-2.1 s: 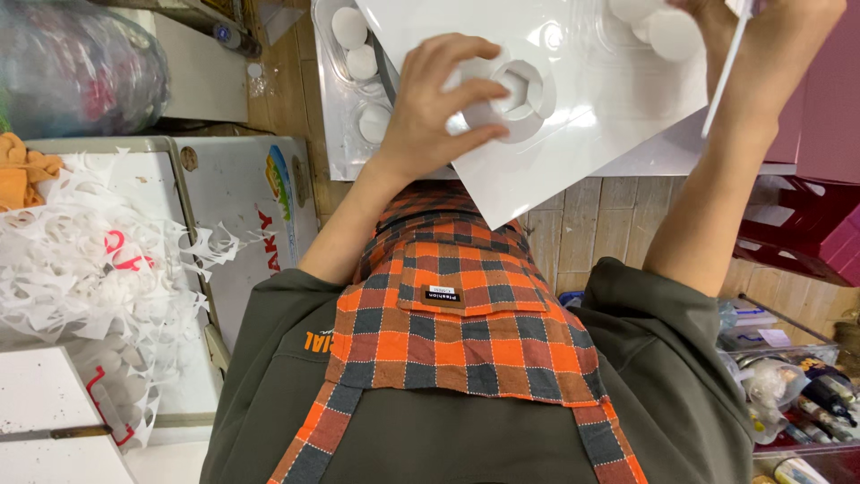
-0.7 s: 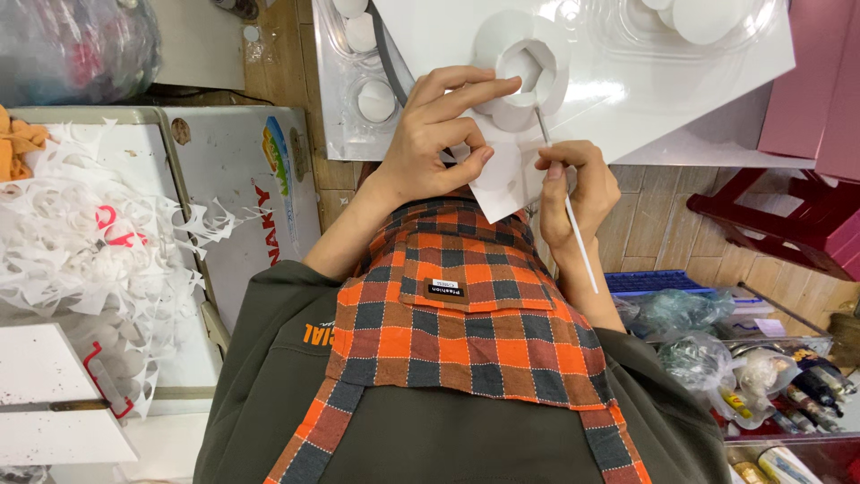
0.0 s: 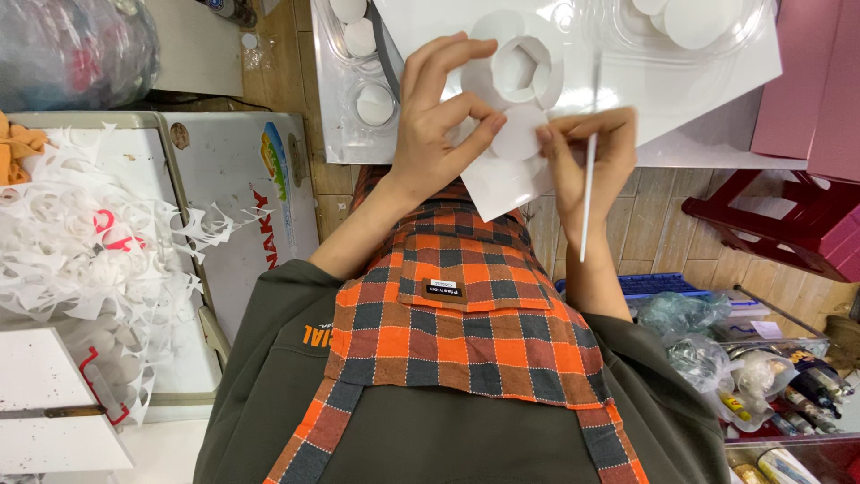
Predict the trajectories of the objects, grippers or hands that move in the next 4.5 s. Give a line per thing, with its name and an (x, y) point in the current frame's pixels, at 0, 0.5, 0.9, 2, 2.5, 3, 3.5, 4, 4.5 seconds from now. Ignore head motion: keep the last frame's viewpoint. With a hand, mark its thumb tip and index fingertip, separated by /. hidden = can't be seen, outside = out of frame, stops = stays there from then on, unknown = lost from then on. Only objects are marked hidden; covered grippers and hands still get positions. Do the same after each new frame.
thin white paintbrush: (590, 159) (581, 128) (580, 125) (575, 91) (567, 98) (567, 98) (572, 125) (577, 151) (582, 176)
white paper flower on a ring mold: (519, 66) (519, 66) (519, 66) (508, 69) (505, 67) (507, 74) (501, 48) (501, 56) (504, 70)
glossy white board: (567, 65) (567, 65) (567, 65) (567, 65) (567, 65) (567, 65) (563, 40) (564, 52) (564, 52)
white paper disc: (519, 133) (510, 112) (509, 114) (515, 104) (514, 106) (507, 108) hidden hidden hidden
left hand: (500, 120)/(485, 122) (493, 98)/(477, 109) (491, 100)/(475, 111) (509, 100)/(502, 97) (512, 101)/(501, 102) (503, 98)/(490, 94) (507, 82)/(494, 84) (506, 93)/(489, 89) (516, 108)/(495, 104)
right hand: (545, 122)/(577, 128) (534, 91)/(579, 97) (530, 90)/(577, 96) (549, 82)/(558, 91) (535, 92)/(562, 98) (545, 97)/(554, 96) unknown

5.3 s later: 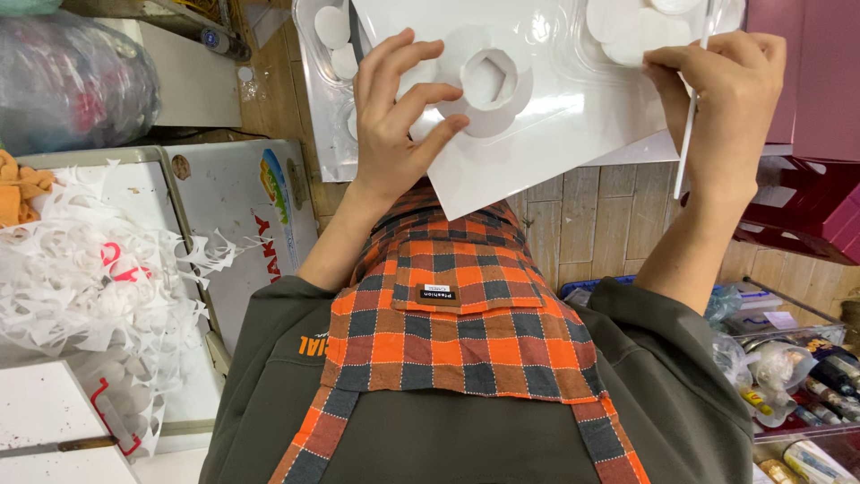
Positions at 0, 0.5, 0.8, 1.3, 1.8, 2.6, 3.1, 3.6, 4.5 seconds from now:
thin white paintbrush: (693, 97) (725, 90) (708, 97) (684, 84) (693, 105) (628, 103) (677, 89) (722, 76) (575, 214)
white paper flower on a ring mold: (488, 78) (483, 34) (436, 37) (457, 61) (458, 74) (460, 93) (466, 91) (483, 99) (501, 105)
glossy white board: (537, 62) (533, 55) (532, 43) (529, 35) (524, 44) (528, 54) (529, 49) (530, 50) (544, 61)
clear plastic tray of white discs: (648, 20) (650, 25) (650, 9) (650, 4) (643, 27) (631, 60) (634, 49) stops
left hand: (476, 121)/(460, 95) (491, 63)/(491, 7) (349, 10)/outside (412, 68)/outside (491, 199)/(530, 101) (454, 105)/(444, 112) (464, 135)/(450, 137) (473, 159)/(454, 158) (495, 168)/(477, 164)
right hand: (663, 83)/(657, 61) (667, 75)/(688, 41) (654, 82)/(670, 61) (625, 107)/(652, 67) (649, 94)/(649, 83) (651, 138)/(619, 39) unknown

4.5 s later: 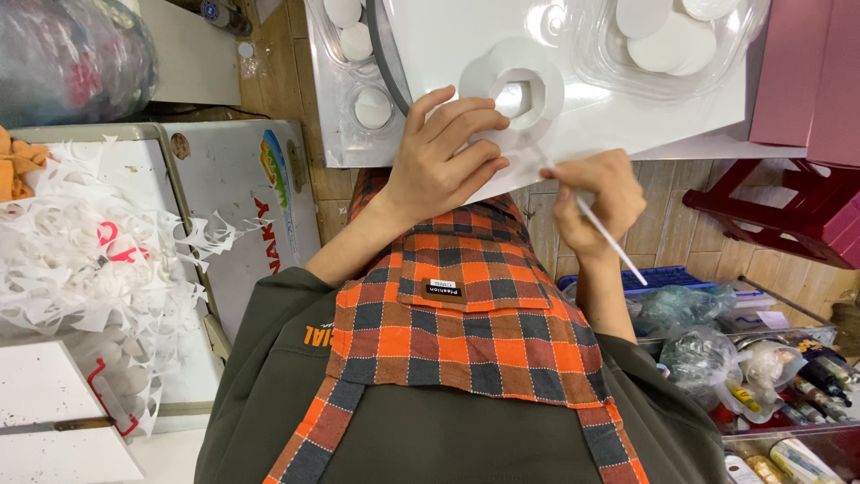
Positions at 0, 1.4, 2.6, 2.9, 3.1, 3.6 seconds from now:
thin white paintbrush: (586, 211) (588, 98) (560, 93) (548, 86) stops
white paper flower on a ring mold: (516, 95) (508, 73) (497, 63) stops
white paper disc: (517, 167) (515, 124) (498, 115) stops
left hand: (507, 160)/(488, 156) (498, 111)/(477, 124) (491, 108)/(484, 95) (494, 111)/(486, 93) (494, 109)/(485, 96) (497, 118)/(485, 99)
right hand: (562, 172)/(564, 170) (533, 96)/(571, 105) (515, 105)/(531, 112) (520, 105)/(542, 113) (521, 106)/(541, 111) (533, 99)/(544, 112)

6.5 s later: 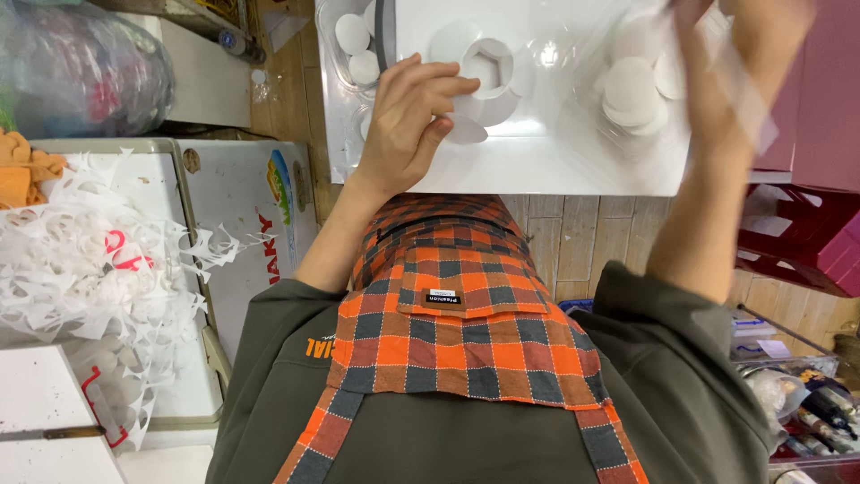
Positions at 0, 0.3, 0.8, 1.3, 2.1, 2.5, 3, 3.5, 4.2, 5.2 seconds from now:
thin white paintbrush: hidden (561, 179) (562, 214) (638, 127) (566, 117) (557, 131) (539, 102) (532, 116) (709, 69) (657, 144)
white paper flower on a ring mold: (485, 69) (488, 73) (490, 78) (489, 75) (491, 75) (491, 76) (486, 77) (487, 80) (490, 89) (484, 83)
white paper disc: (461, 129) (460, 133) (469, 134) (562, 125) (490, 125) (489, 119) (482, 119) (484, 123) (499, 128) (499, 128)
white paper disc: hidden hidden hidden hidden hidden hidden hidden hidden (635, 86) (428, 104)
left hand: (455, 117)/(445, 118) (453, 122)/(449, 124) (459, 126)/(456, 129) (485, 125)/(479, 100) (495, 113)/(485, 105) (495, 113)/(481, 107) (488, 116)/(475, 101) (478, 111)/(470, 105) (479, 117)/(464, 115) (411, 92)/(432, 97)

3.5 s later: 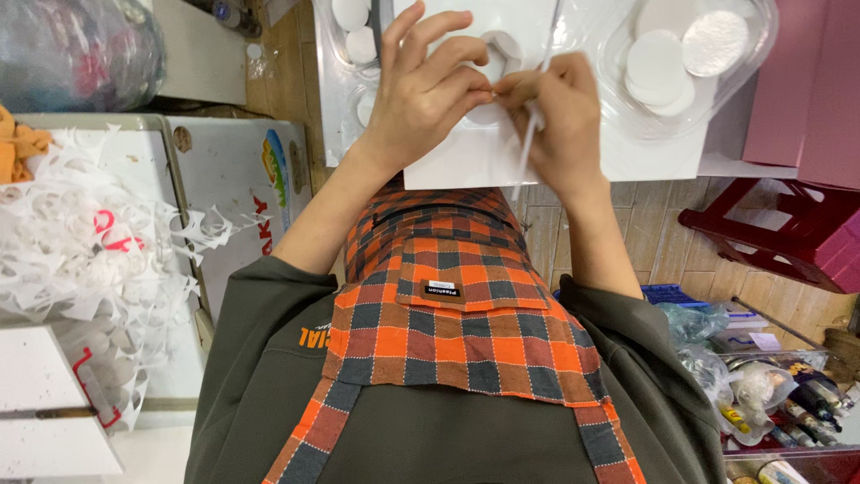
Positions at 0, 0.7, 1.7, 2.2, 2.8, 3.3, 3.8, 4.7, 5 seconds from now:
thin white paintbrush: (537, 102) (724, 57) (665, 135) (637, 173) (563, 203) (591, 114) (593, 112) (606, 109) (605, 106)
white paper flower on a ring mold: (492, 62) (494, 72) (489, 65) (494, 71) (499, 78) (492, 68) (477, 69) (496, 77) (497, 76)
white paper disc: hidden (646, 73) (429, 86) (448, 99) (461, 114) (506, 126) (503, 116) (491, 127) (492, 129)
left hand: (481, 95)/(473, 88) (482, 102)/(467, 99) (411, 73)/(434, 79) (431, 86)/(452, 87) (445, 101)/(460, 107) (495, 130)/(480, 129) (447, 88)/(462, 73) (482, 107)/(476, 94) (489, 120)/(483, 103)
right hand: (508, 101)/(518, 99) (671, 51)/(702, 46) unknown

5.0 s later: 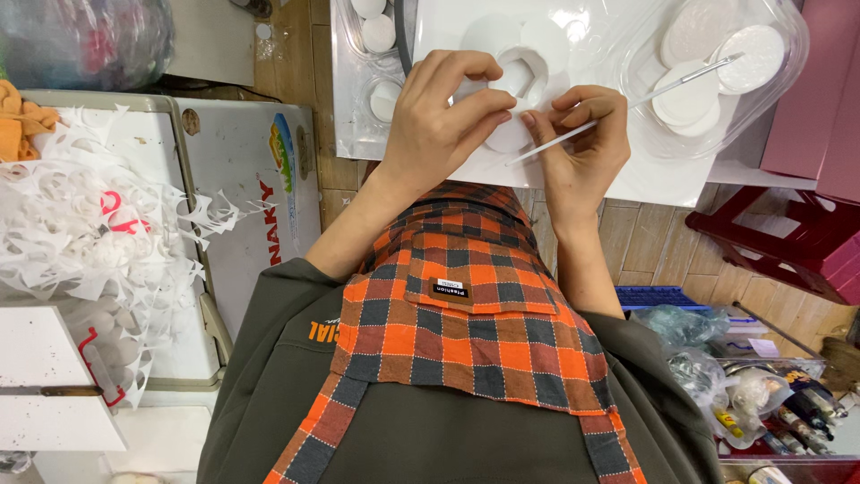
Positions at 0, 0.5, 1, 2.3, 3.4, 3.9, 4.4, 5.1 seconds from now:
thin white paintbrush: (626, 109) (593, 92) (578, 105) (777, 80) (575, 133) hidden hidden (587, 204)
white paper disc: hidden hidden hidden (677, 80) (509, 114) (464, 97) (475, 125) (483, 139)
left hand: (506, 118)/(501, 101) (509, 114)/(500, 100) (506, 113)/(501, 100) (497, 92)/(496, 86) (511, 132)/(490, 105) (459, 78)/(473, 68) (467, 103)/(489, 82) (475, 119)/(486, 109)
right hand: (528, 114)/(566, 116) (521, 115)/(546, 126) (528, 110)/(564, 127) (677, 94)/(724, 69) (537, 104)/(560, 79) unknown

